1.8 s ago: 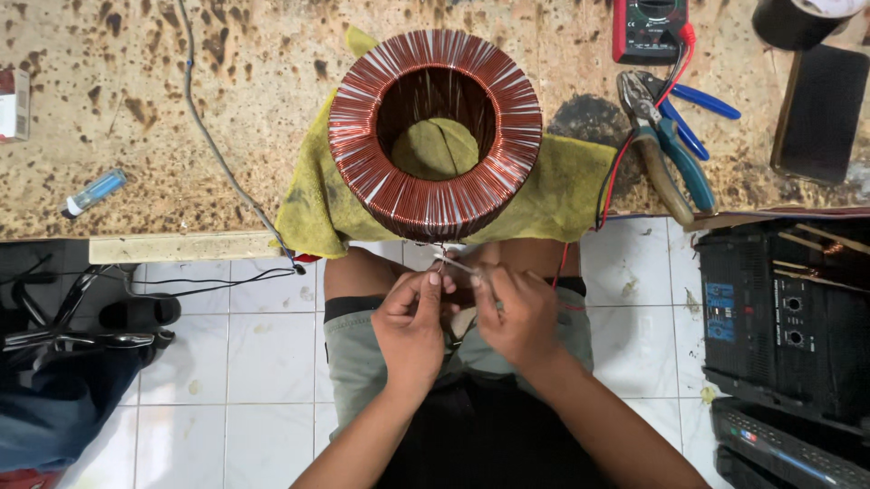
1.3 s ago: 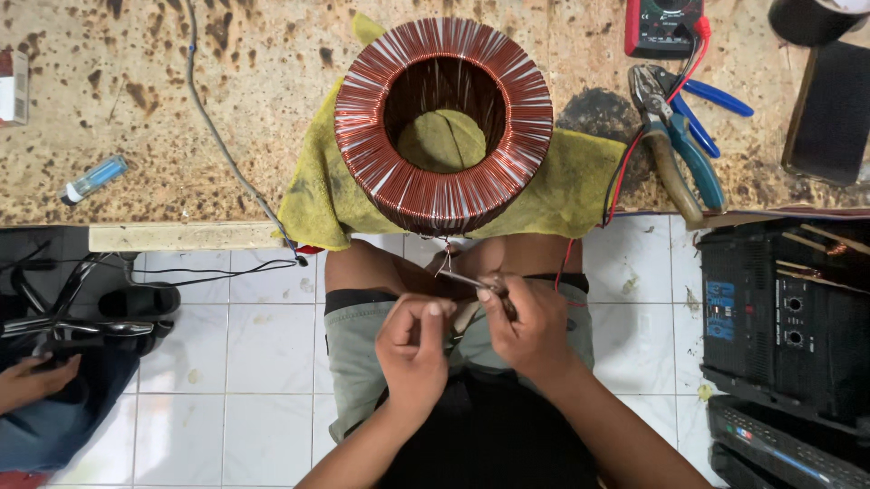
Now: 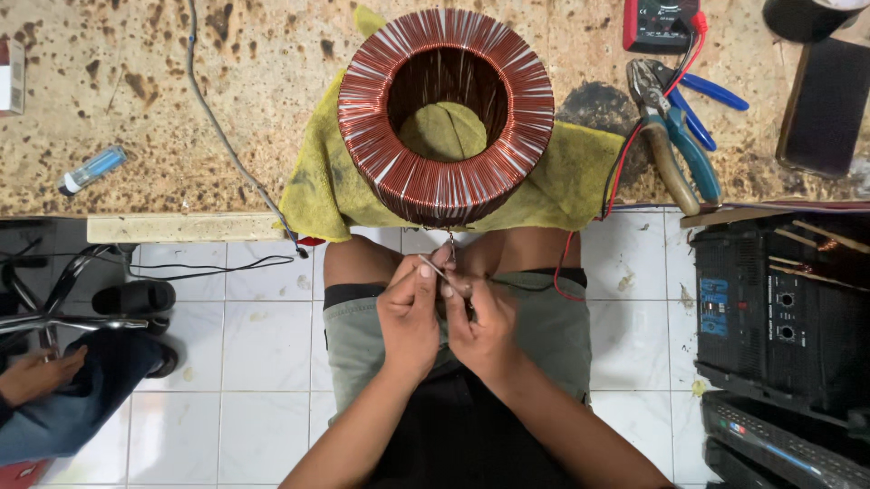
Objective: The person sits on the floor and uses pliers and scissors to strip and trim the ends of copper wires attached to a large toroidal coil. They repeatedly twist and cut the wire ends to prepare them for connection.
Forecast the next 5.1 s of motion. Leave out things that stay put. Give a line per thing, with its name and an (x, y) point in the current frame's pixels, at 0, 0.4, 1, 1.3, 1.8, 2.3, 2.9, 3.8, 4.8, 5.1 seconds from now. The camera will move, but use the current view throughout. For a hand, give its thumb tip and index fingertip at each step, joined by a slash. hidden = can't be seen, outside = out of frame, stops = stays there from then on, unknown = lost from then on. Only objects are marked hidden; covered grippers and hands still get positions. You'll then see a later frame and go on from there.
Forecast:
black-handled scissors: (449, 281) (494, 276) (461, 276) (509, 275) (483, 273) (476, 285) (469, 287) (481, 289) (504, 294) (510, 332)
left hand: (428, 263)/(445, 250) (446, 256)/(451, 238) (448, 239)/(460, 236) (455, 237)/(462, 243) (452, 235)/(459, 231) (454, 237)/(461, 233) (458, 244)/(462, 234) (453, 256)/(457, 239) (447, 257)/(449, 244) (463, 247)/(468, 285)
right hand: (452, 280)/(449, 279) (488, 272)/(485, 269) (433, 257)/(441, 248) (485, 276)/(493, 250) (459, 265)/(450, 242) (455, 280)/(465, 248) (451, 279)/(466, 246) (467, 282)/(483, 253) (495, 294)/(513, 269) (531, 338)/(518, 305)

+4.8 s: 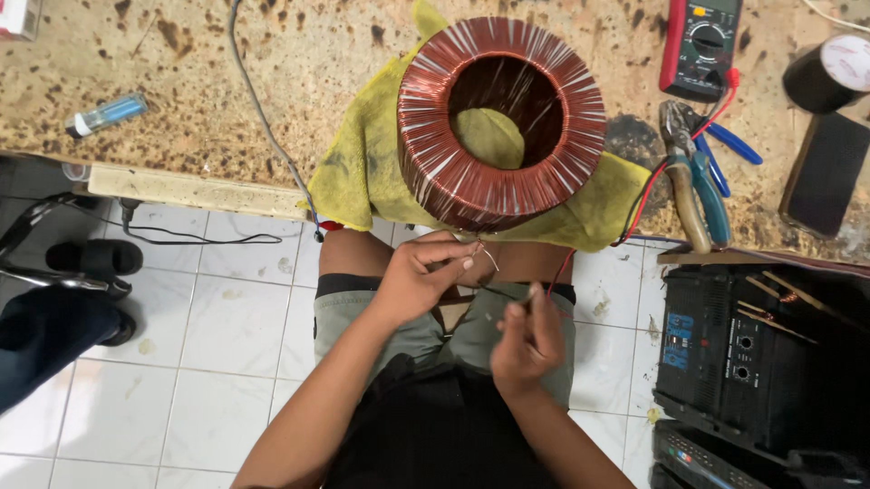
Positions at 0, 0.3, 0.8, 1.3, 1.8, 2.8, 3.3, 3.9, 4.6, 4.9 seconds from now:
black-handled scissors: (523, 304) (518, 342) (536, 274) (514, 256) (550, 281) (495, 280) (486, 294) (525, 283) (537, 272) (527, 383)
left hand: (476, 261)/(481, 248) (497, 254)/(495, 291) (506, 289)/(522, 286) (491, 274)/(509, 285) (458, 283)/(459, 274) (470, 274)/(470, 245) (467, 275)/(481, 248) (480, 258)/(487, 252) (488, 252)/(499, 254) (486, 259)/(497, 253)
right hand: (513, 303)/(535, 282) (541, 351)/(528, 317) (513, 261)/(510, 256) (521, 249)/(502, 246) (539, 277)/(540, 277) (502, 272)/(497, 271) (484, 292)/(478, 293) (498, 266)/(503, 260) (516, 246)/(514, 264) (532, 301)/(513, 324)

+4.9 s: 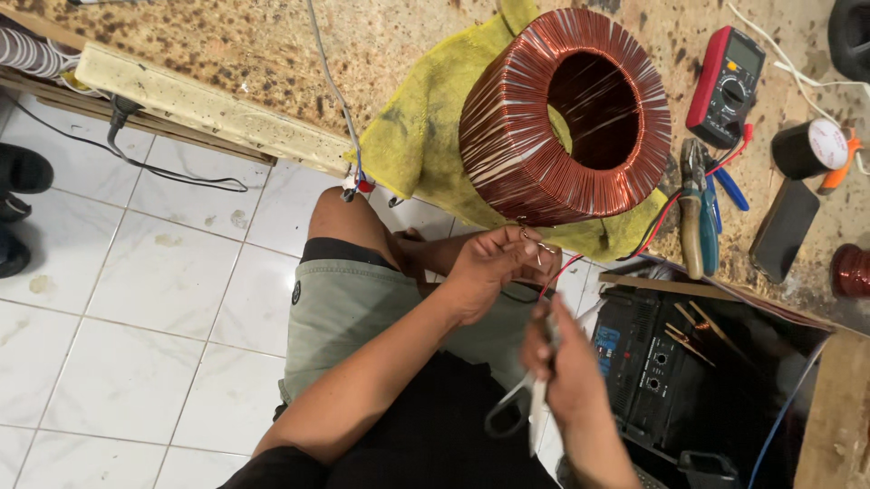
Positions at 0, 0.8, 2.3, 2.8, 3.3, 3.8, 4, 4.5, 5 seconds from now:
black-handled scissors: (540, 374) (530, 286) (589, 287) (627, 180) (630, 218) stops
copper wire ends: (537, 243) (535, 243) (539, 245) (529, 250) (510, 245) (534, 238) (535, 241) (520, 250) (520, 250)
left hand: (533, 249)/(542, 244) (536, 252)/(556, 227) (539, 242)/(545, 246) (514, 256)/(524, 260) (513, 247)/(519, 240) (525, 250)/(529, 246) (502, 257)/(508, 255) (444, 275)/(451, 277) (430, 285)/(434, 293)
right hand: (557, 296)/(533, 316) (534, 293)/(554, 249) (604, 284)/(623, 265) (650, 165)/(697, 145) (615, 254)/(616, 244) (561, 251)/(553, 238) (539, 247)/(529, 240) (499, 273)/(518, 252) (496, 267)/(516, 255)

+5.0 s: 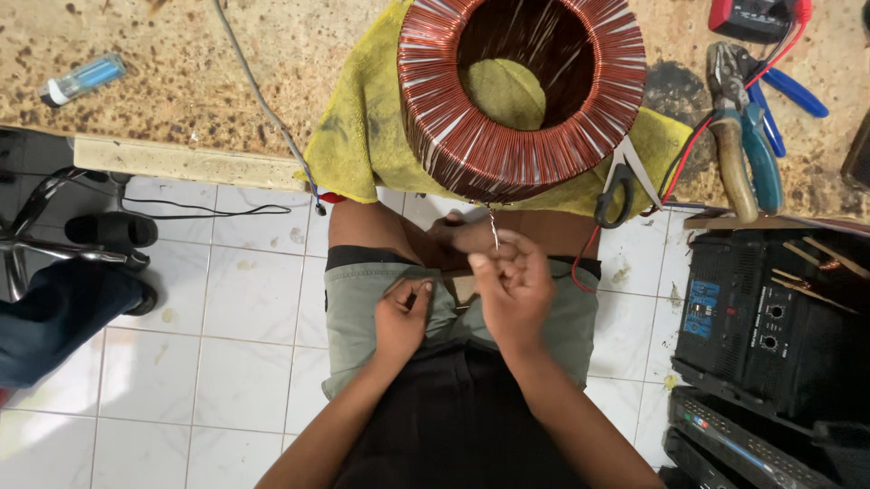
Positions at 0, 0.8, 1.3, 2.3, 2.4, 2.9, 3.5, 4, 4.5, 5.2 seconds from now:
pliers with teal and tan handles: (738, 124) (736, 120) (769, 248) (519, 277) (518, 279) (510, 281) (519, 324) (534, 317) (723, 188) (729, 133)
left hand: (426, 280)/(433, 287) (435, 280)/(438, 264) (470, 218)/(489, 216) (496, 251)/(487, 215) (493, 253)/(487, 219) (486, 254)/(484, 220) (480, 226)/(493, 237) (492, 242)/(506, 232) (494, 250)/(508, 236) (493, 240)/(493, 232)
right hand: (476, 254)/(501, 236) (717, 156)/(765, 130) (762, 279)/(786, 238) (523, 309)/(530, 250) (524, 311)/(529, 250) (505, 298)/(513, 260) (515, 338)/(487, 327) (519, 330)/(537, 285) (696, 214)/(745, 175) (514, 255)/(532, 232)

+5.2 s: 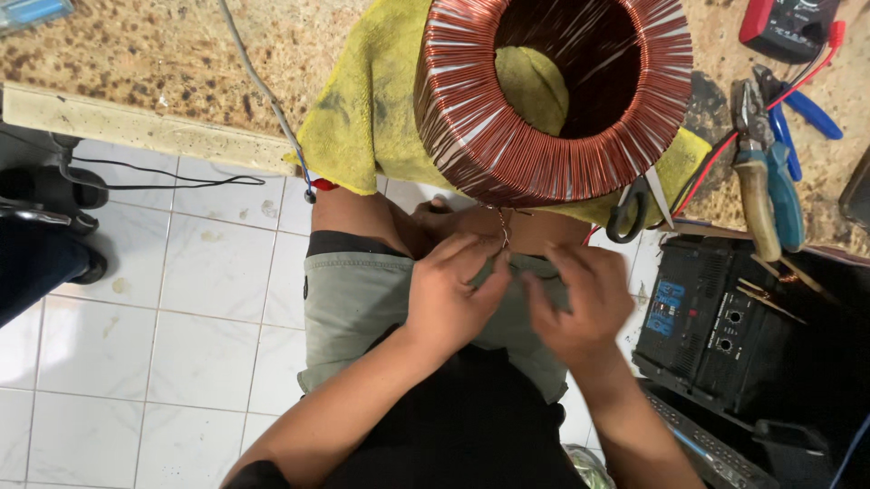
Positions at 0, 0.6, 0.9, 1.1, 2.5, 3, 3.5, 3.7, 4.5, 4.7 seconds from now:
black-handled scissors: (639, 193) (639, 193) (639, 193) (639, 193) (589, 248) (555, 239) (539, 237) (534, 239) (539, 253) (530, 256)
left hand: (504, 252)/(506, 244) (493, 240)/(514, 229) (497, 227)/(512, 233) (504, 238)/(517, 244) (500, 249)/(512, 243) (513, 248)/(528, 245) (514, 256)/(522, 255) (508, 257)/(517, 257) (520, 270)/(516, 259) (509, 262)/(505, 246)
right hand: (525, 268)/(547, 246) (542, 235)/(513, 232) (534, 231)/(515, 236) (627, 230)/(641, 204) (585, 248)/(579, 236) (549, 244)/(546, 228) (540, 234)/(518, 232) (543, 236)/(511, 233) (534, 249)/(520, 240) (527, 252)/(517, 251)

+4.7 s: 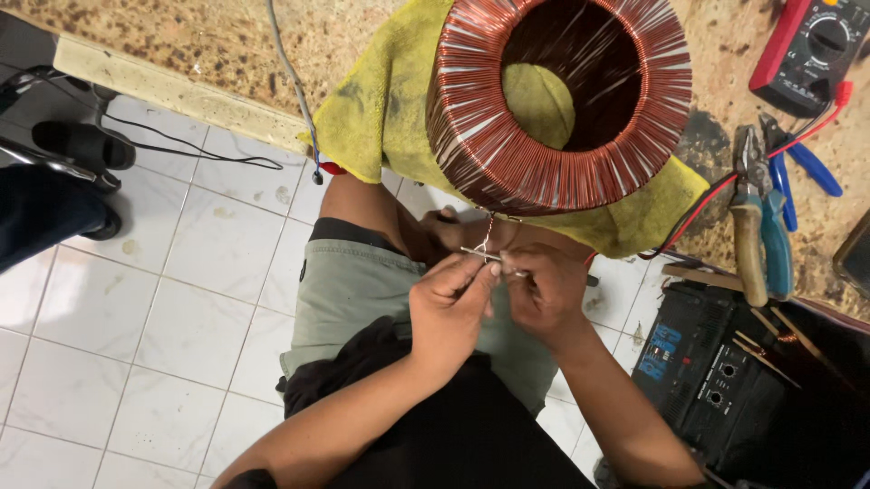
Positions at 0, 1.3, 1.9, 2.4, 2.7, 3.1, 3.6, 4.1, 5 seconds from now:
black-handled scissors: (514, 264) (522, 279) (534, 285) (525, 294) (522, 271) (534, 270) (513, 288) (708, 133) (641, 198)
left hand: (493, 267)/(492, 251) (507, 285)/(494, 248) (510, 299)/(492, 245) (492, 273)/(487, 249) (500, 273)/(501, 267) (492, 281)/(487, 253) (492, 272)/(490, 272) (492, 251)/(505, 265) (474, 263)/(491, 274)
right hand: (511, 258)/(502, 257) (513, 272)/(513, 264) (533, 279)/(517, 276) (531, 289)/(504, 293) (520, 271)/(519, 279) (520, 271)/(525, 268) (489, 270)/(495, 274) (702, 127)/(739, 85) (773, 244)/(803, 207)

